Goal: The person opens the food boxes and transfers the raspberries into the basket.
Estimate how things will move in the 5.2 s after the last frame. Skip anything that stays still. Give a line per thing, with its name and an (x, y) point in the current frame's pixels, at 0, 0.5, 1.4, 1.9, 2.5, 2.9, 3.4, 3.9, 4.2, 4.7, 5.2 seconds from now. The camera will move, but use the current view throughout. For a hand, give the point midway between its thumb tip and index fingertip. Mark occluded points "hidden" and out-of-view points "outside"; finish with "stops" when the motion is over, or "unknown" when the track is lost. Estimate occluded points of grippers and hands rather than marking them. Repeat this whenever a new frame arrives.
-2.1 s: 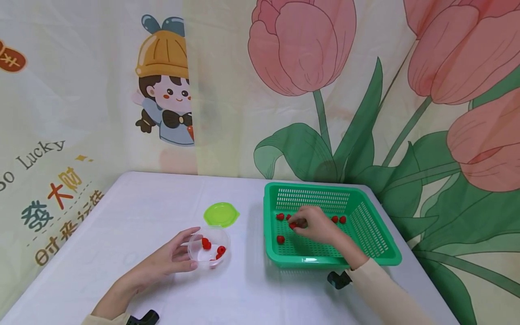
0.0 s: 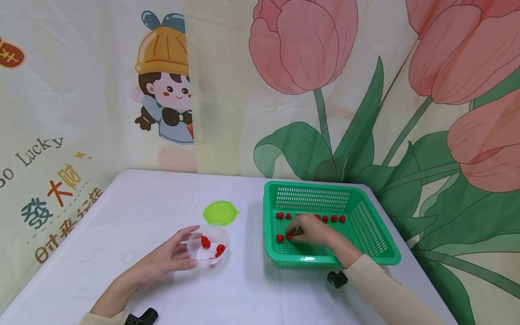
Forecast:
red raspberry: (206, 245) (206, 245) (206, 245) (206, 245) (206, 245) (207, 248) (208, 252) (209, 255) (213, 250) (232, 233) (272, 221)
right hand: (275, 234) (274, 233) (248, 221) (211, 236) (199, 247) (198, 252) (196, 260) (197, 258) (200, 250) (218, 234) (258, 222)

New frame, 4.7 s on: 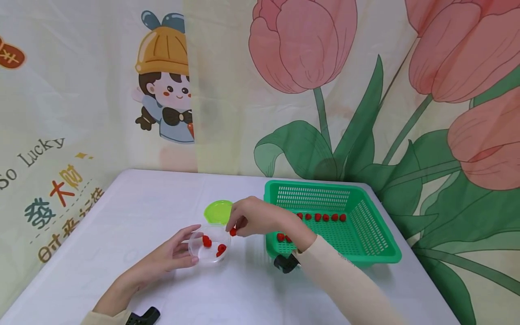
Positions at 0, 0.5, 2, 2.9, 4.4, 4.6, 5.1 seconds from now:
red raspberry: (233, 232) (272, 220) (304, 228) (301, 236) stops
right hand: (219, 233) (259, 221) (290, 227) (287, 235) (277, 220) (261, 219) (218, 229)

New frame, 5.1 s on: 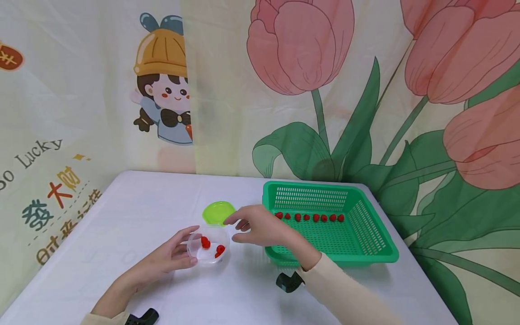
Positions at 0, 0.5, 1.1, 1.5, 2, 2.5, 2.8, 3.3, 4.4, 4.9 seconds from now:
red raspberry: (204, 240) (204, 240) (204, 240) (204, 240) (203, 247) (203, 248) (204, 250) (205, 249) (247, 232) (295, 220)
right hand: (217, 230) (198, 238) (192, 242) (190, 244) (189, 248) (188, 250) (190, 252) (190, 252) (232, 233) (279, 221)

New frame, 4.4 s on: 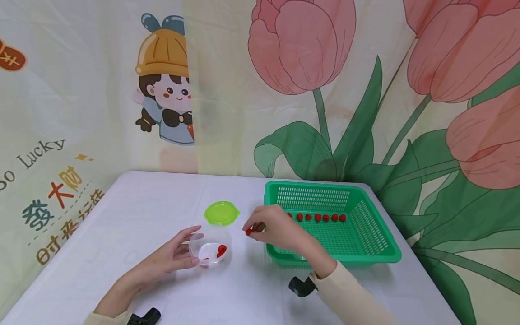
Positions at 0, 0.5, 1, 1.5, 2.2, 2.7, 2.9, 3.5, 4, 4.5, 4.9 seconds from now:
red raspberry: (249, 232) (297, 220) (314, 224) (312, 230) (312, 235) (311, 239) stops
right hand: (234, 233) (281, 221) (299, 223) (298, 229) (297, 234) (298, 236) (297, 237) (293, 230) (257, 223) (215, 234) (201, 242)

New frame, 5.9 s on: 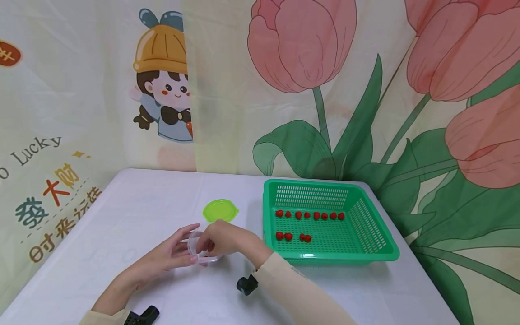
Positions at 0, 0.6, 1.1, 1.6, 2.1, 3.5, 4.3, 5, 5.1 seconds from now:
red raspberry: hidden hidden hidden (207, 249) (232, 235) (324, 225) (321, 234) stops
right hand: (190, 253) (189, 257) (190, 257) (194, 250) (218, 235) (308, 224) (305, 232) stops

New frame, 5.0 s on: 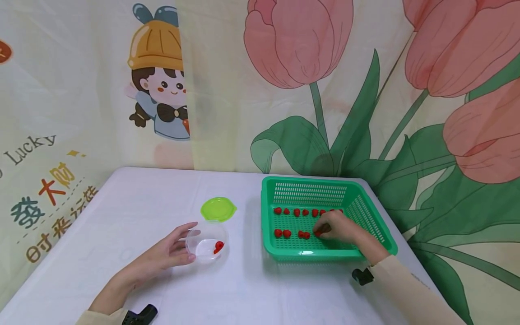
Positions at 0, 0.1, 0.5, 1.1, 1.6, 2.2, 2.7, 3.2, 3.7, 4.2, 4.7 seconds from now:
right hand: (302, 232) (302, 232) (303, 233) (301, 230) (287, 223) (242, 224) (211, 234) (203, 236) (201, 239) (201, 246) (200, 250)

